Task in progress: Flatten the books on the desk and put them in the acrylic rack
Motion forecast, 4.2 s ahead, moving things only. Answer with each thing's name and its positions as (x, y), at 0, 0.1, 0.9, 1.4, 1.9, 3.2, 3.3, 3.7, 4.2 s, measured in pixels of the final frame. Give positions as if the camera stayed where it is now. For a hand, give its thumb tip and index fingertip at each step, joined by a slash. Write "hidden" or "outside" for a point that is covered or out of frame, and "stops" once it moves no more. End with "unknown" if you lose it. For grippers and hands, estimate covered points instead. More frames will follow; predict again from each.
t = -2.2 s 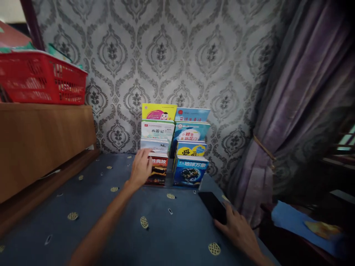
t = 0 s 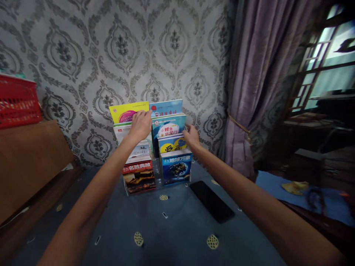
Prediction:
left hand: (150, 120)/(153, 112) (150, 119)/(154, 113) (161, 145)/(156, 134) (161, 144)/(156, 133) (162, 144)/(155, 133) (163, 145)/(153, 132) stops

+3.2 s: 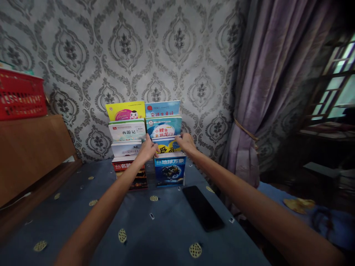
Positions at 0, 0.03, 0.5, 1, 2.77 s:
left hand: (156, 145)/(149, 132) (156, 145)/(148, 132) (156, 146)/(148, 132) (156, 145)/(147, 133) (156, 157)/(152, 141)
right hand: (176, 136)/(177, 138) (176, 136)/(177, 138) (179, 136)/(175, 139) (178, 136)/(175, 139) (184, 149)/(182, 144)

